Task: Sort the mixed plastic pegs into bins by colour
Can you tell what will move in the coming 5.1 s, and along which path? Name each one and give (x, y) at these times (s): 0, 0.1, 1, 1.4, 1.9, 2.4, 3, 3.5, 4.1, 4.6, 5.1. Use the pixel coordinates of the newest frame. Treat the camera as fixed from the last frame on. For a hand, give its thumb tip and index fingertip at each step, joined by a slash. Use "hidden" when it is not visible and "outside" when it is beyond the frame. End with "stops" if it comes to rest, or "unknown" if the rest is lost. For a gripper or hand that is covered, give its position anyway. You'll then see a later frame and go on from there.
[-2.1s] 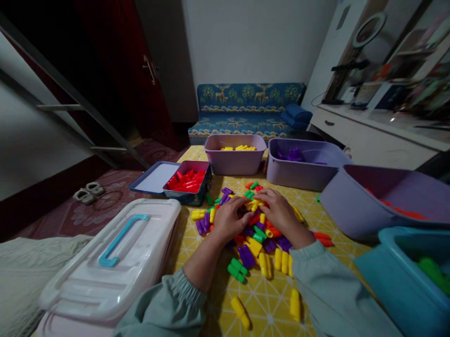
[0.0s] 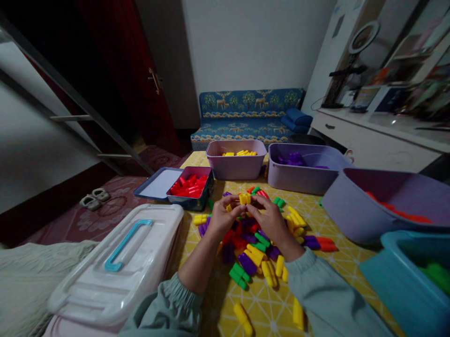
purple plastic pegs: hidden hidden hidden (233, 205) (241, 196) (243, 203) (235, 203) stops
left hand: (248, 206)/(244, 200) (249, 206)/(246, 201) (229, 146)/(226, 145) (233, 212)/(241, 198) (244, 198)/(245, 192) (245, 199)/(244, 198) (233, 200)/(234, 197) (234, 201)/(235, 197) (240, 202)/(238, 206) (241, 204)/(241, 204) (251, 171)/(250, 165)
right hand: (248, 205)/(245, 201) (249, 204)/(248, 200) (254, 199)/(255, 196) (252, 200)/(253, 197) (250, 202)/(250, 196) (249, 206)/(247, 203) (255, 220)/(248, 211) (252, 211)/(250, 212) (268, 214)/(264, 210) (264, 220)/(261, 215) (246, 173)/(247, 171)

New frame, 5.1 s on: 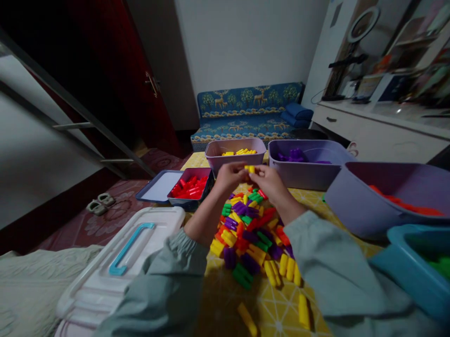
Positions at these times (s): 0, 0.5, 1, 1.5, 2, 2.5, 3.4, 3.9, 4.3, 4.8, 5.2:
purple plastic pegs: (236, 205) (238, 205) (240, 206) (243, 198) (233, 193) (248, 196) (294, 148) hidden hidden hidden hidden
left hand: (250, 169)/(249, 163) (242, 206)/(245, 198) (244, 211)/(242, 201) (244, 200)/(244, 194) (232, 189)/(231, 187) (246, 196)/(243, 196) (271, 164)/(264, 150) (248, 214)/(253, 200) (243, 213)/(251, 208) (252, 210)/(249, 208) (251, 209)/(249, 207)
right hand: (246, 172)/(246, 170) (258, 198)/(256, 193) (250, 210)/(246, 204) (250, 204)/(252, 200) (251, 203)/(253, 208) (252, 199)/(252, 193) (292, 158)/(300, 156) (264, 201)/(257, 192) (267, 208)/(251, 199) (258, 207)/(255, 203) (258, 207)/(254, 202)

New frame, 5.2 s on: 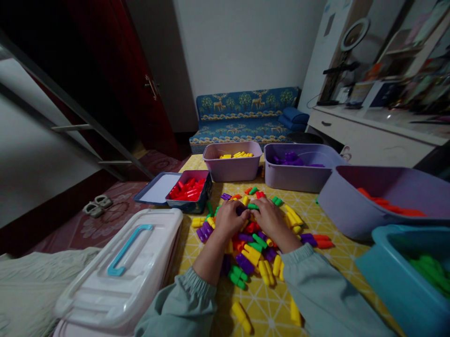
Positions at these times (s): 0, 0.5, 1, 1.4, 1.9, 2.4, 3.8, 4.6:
green plastic pegs: (252, 207) (251, 204) (253, 203) (253, 203) (341, 159) hidden hidden hidden
left hand: (247, 211)/(245, 209) (248, 213)/(246, 203) (249, 213)/(246, 204) (247, 212)/(245, 205) (244, 211)/(245, 205) (244, 211)/(245, 204) (251, 218)/(257, 205) (246, 207)/(251, 200)
right hand: (254, 209)/(250, 204) (254, 209)/(251, 204) (255, 208)/(252, 207) (254, 207)/(251, 202) (328, 170)/(332, 164) outside (256, 215)/(250, 201) (251, 208)/(252, 194)

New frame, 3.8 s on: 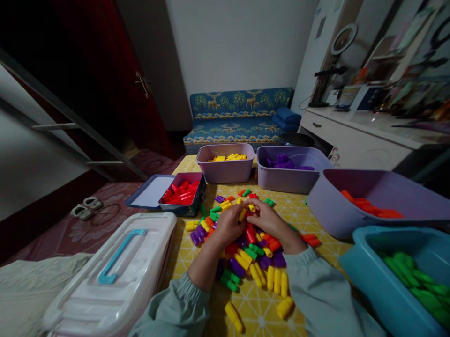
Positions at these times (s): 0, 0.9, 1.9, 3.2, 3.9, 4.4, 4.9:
red plastic pegs: hidden hidden hidden (243, 220) (239, 203) stops
left hand: (244, 221)/(250, 207) (238, 209)/(244, 203) unknown
right hand: (248, 218)/(243, 204) (244, 210)/(245, 196) (244, 215)/(241, 210) (253, 212)/(247, 203) (248, 215)/(241, 198) (247, 213)/(243, 201) (255, 209)/(248, 201)

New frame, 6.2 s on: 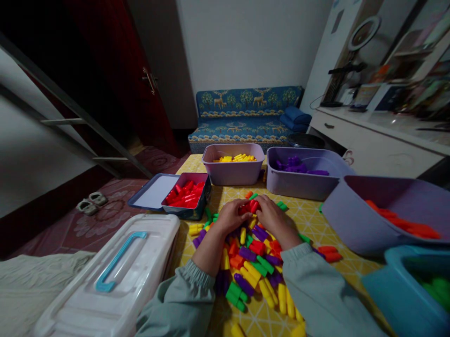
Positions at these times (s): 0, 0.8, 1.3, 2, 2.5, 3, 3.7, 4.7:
red plastic pegs: (245, 208) (204, 180) hidden hidden hidden hidden hidden hidden
red plastic peg: hidden (250, 206) (251, 203) (259, 199) (252, 201) (250, 206) (236, 188) hidden
left hand: (252, 215)/(251, 202) (208, 182)/(205, 181) (246, 202)/(245, 190) (248, 202)/(248, 201) (252, 202)/(250, 199) (254, 208)/(250, 206) (236, 194)/(233, 187) (207, 184)/(191, 178)
right hand: (259, 209)/(252, 204) (258, 211)/(255, 209) (257, 208)/(254, 207) (263, 198)/(261, 198) (260, 200)/(259, 199) (254, 204)/(253, 203) (252, 204)/(252, 186) (263, 194)/(260, 188)

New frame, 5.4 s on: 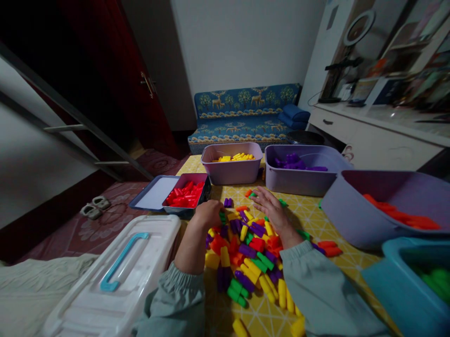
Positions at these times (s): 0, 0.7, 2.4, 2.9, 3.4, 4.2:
green double peg: (222, 216) (246, 198) hidden hidden hidden hidden
green double peg: (283, 203) (283, 203) (283, 203) (288, 207) (286, 209) (259, 200)
left hand: (219, 223)/(226, 215) (252, 201)/(250, 194) (285, 227)/(289, 208) (290, 234)/(297, 215) (287, 224)/(292, 218) (258, 198)/(254, 198)
right hand: (259, 193)/(256, 187) (247, 204)/(247, 195) unknown

